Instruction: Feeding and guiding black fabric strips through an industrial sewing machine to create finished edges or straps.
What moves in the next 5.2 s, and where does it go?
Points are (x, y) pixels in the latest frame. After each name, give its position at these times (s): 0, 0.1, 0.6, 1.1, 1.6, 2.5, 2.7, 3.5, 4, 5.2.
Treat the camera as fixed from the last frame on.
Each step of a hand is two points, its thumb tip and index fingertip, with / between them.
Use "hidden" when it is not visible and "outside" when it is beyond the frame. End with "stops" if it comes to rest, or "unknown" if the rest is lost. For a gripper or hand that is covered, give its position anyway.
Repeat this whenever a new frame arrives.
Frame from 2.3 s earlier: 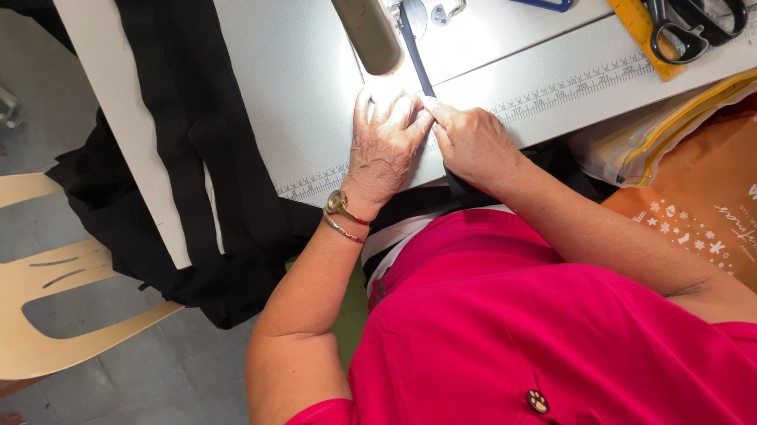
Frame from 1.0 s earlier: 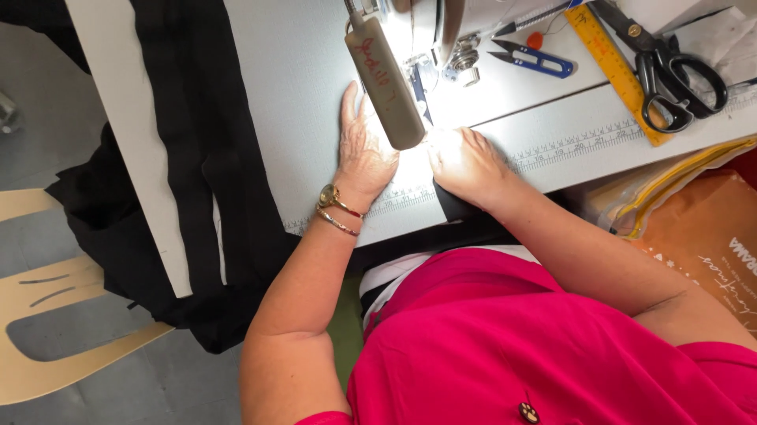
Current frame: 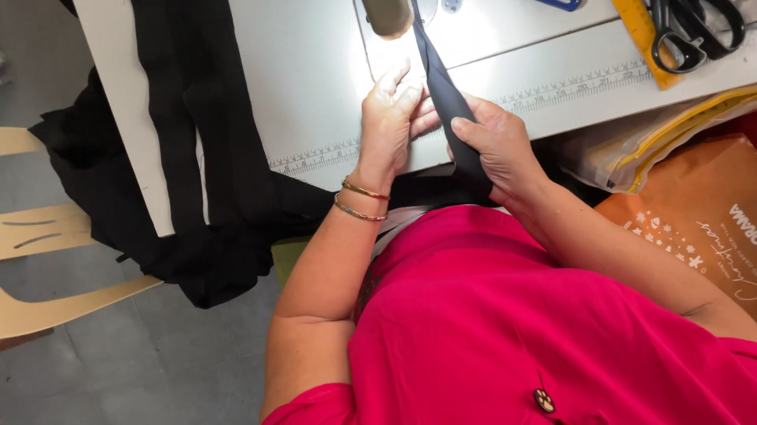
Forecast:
black fabric strip: (451, 109) (449, 111) (440, 112) (437, 124) (456, 149) (445, 150) (443, 147) (439, 146) (444, 145) (435, 139)
left hand: (415, 84)/(406, 62) (422, 85)/(411, 63) (434, 87)/(411, 61) (429, 91)/(409, 73) (443, 123)/(426, 106) (444, 136)/(422, 120) (442, 139)/(422, 124) (438, 138)/(429, 134) (443, 133)/(433, 131) (430, 139)/(430, 138)
right hand: (450, 125)/(439, 93) (447, 126)/(438, 92) (450, 144)/(446, 121) (443, 109)/(441, 118) (468, 188)/(470, 150) (455, 119)/(452, 135) (446, 123)/(443, 136) (453, 143)/(449, 143) (448, 148)/(454, 150) (440, 156)/(432, 142)

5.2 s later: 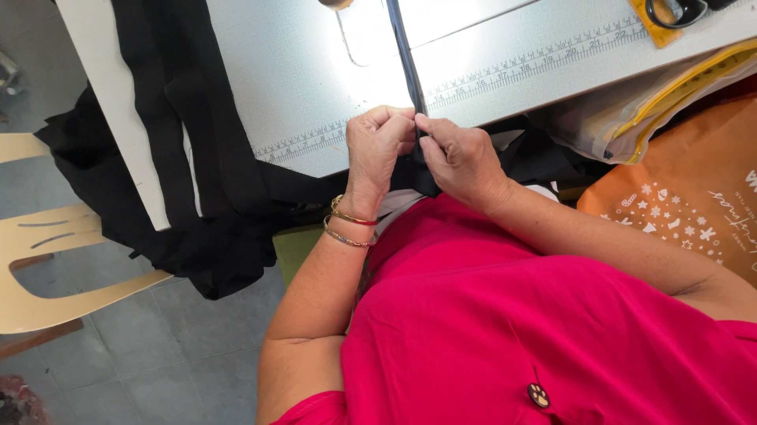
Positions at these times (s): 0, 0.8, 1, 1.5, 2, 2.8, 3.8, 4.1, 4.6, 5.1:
black fabric strip: (420, 118) (413, 87) (418, 79) (431, 72) (418, 84) (414, 94) (416, 86) (414, 87) (412, 83) (415, 93)
left hand: (416, 118)/(416, 118) (415, 106)/(411, 114) (418, 101)/(413, 109) (393, 18)/(369, 12) (406, 62)/(395, 48) (407, 93)/(391, 75) (380, 38)/(401, 25) (404, 40)/(392, 33) (403, 47)/(387, 14) (398, 50)/(402, 27)
right hand: (426, 135)/(416, 121) (400, 106)/(404, 90) (404, 92)/(409, 88) (422, 81)/(419, 66) (416, 108)/(408, 90) (400, 120)/(399, 110) (418, 119)/(413, 109) (413, 116)/(414, 115) stops

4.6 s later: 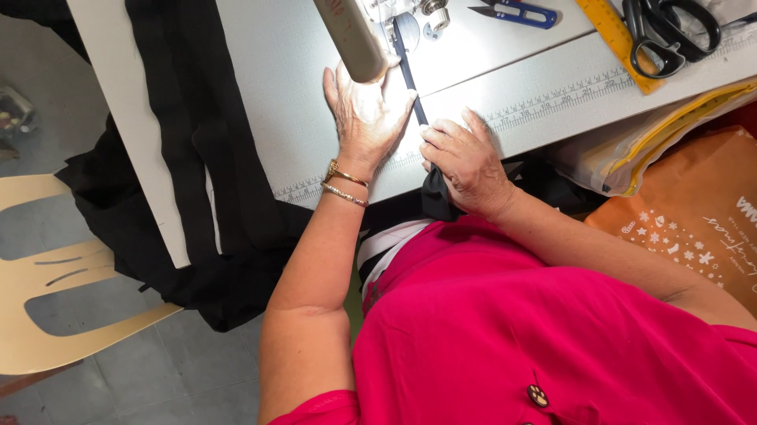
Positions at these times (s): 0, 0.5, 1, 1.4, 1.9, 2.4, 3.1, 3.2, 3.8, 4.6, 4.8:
black fabric strip: (423, 124) (427, 133) (424, 129) (421, 126) (416, 119) (418, 133) (416, 127) (413, 124) (418, 125) (438, 134) (436, 137)
left hand: (414, 92)/(399, 64) (410, 96)/(413, 76) (410, 113)/(418, 100) (411, 115)/(422, 109) (418, 85)/(398, 59) (385, 89)/(396, 70) (392, 93)/(396, 71) (375, 87)/(387, 63) (376, 95)/(383, 82) (414, 102)/(409, 85) (418, 105)/(412, 88)
right hand: (426, 156)/(424, 153) (428, 158)/(424, 153) (427, 163)/(422, 155) (414, 165)/(412, 148) (416, 137)/(411, 128) (416, 111)/(403, 103) (422, 99)/(401, 99) (418, 92)/(401, 92) (413, 72)/(397, 59) (447, 161)/(440, 119) (450, 159)/(442, 133)

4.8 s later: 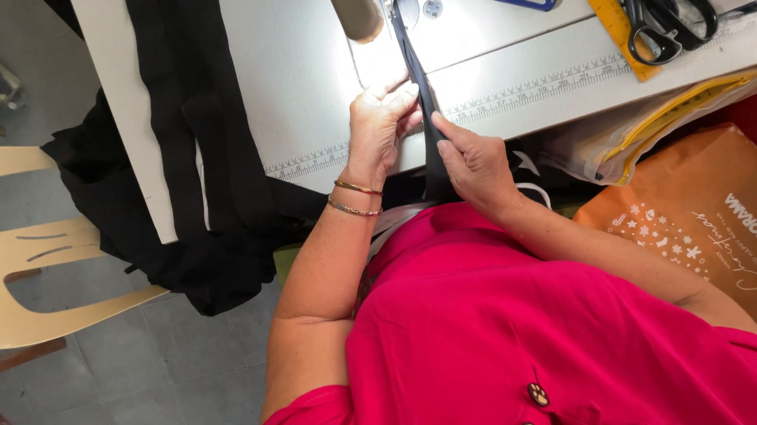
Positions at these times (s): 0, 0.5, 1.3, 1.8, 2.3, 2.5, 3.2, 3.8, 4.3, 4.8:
black fabric strip: (432, 120) (434, 123) (441, 130) (446, 139) (443, 140) (438, 138) (436, 135) (431, 137) (428, 130) (430, 123)
left hand: (414, 86)/(410, 70) (412, 89)/(403, 73) (428, 86)/(422, 70) (432, 112)/(410, 79) (437, 123)/(409, 87) (433, 123)/(408, 88) (436, 130)/(430, 125) (432, 132)/(429, 129) (433, 123)/(433, 133) (433, 128)/(426, 141)
right hand: (445, 143)/(437, 115) (449, 140)/(440, 116) (447, 165)/(453, 116) (461, 180)/(456, 149) (457, 182)/(450, 156) (459, 170)/(449, 151) (446, 144)/(437, 117) (438, 145)/(428, 119) (458, 129)/(442, 118) (430, 113)/(413, 99)

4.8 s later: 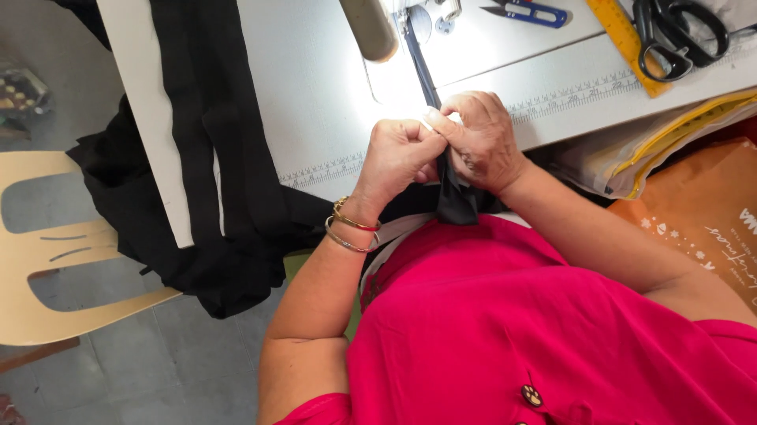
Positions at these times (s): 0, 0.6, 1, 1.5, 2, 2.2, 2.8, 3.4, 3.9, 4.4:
black fabric strip: (441, 136) (440, 122) (437, 127) (437, 131) (436, 126) (435, 122) (428, 106) (424, 117) (429, 117) (430, 121)
left hand: (444, 140)/(437, 153) (395, 73)/(408, 48) (423, 110)/(429, 107) (422, 122)/(430, 123) (416, 95)/(425, 86) (414, 94)/(425, 84) (418, 76)/(414, 65) (385, 65)/(393, 47) (393, 85)/(416, 67) (416, 71)/(401, 44)
right hand: (441, 126)/(425, 113) (437, 130)/(433, 122) (426, 139)/(427, 129) (424, 144)/(426, 134) (434, 146)/(430, 137) (434, 145)/(430, 137) (434, 123)/(422, 116) (429, 72)/(407, 77) (440, 90)/(422, 90) (423, 76)/(413, 79)

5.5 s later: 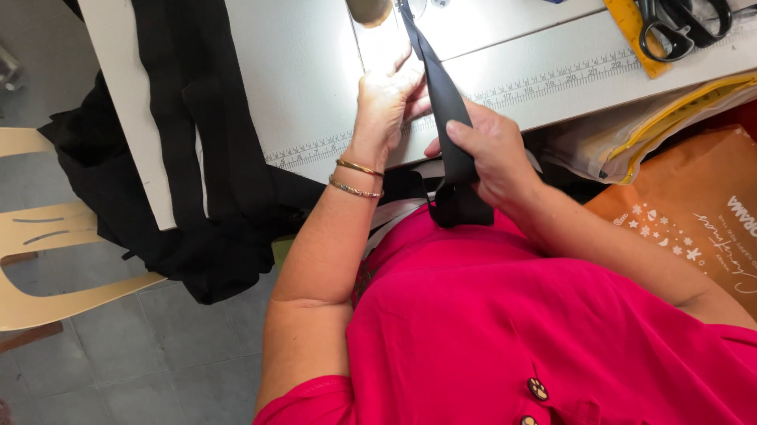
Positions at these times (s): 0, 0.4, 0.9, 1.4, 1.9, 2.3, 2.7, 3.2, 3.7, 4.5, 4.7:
black fabric strip: (451, 118) (442, 119) (437, 122) (444, 137) (454, 145) (450, 149) (449, 146) (444, 122) (442, 114) stops
left hand: (421, 71)/(411, 46) (423, 81)/(406, 56) (427, 87)/(408, 58) (434, 113)/(410, 88) (448, 129)/(439, 106) (446, 133)/(428, 103) (444, 132)/(412, 95) (424, 88)/(387, 51) (422, 61)/(407, 55) (425, 101)/(399, 47) (399, 67)/(395, 65)
right hand: (446, 122)/(433, 105) (454, 147)/(448, 117) (449, 157)/(442, 132) (457, 191)/(446, 180) (471, 187)/(464, 150) (462, 188)/(450, 161) (436, 120)/(449, 142) (440, 117)/(430, 126) (440, 126)/(431, 127) (458, 131)/(433, 96) (458, 131)/(435, 96)

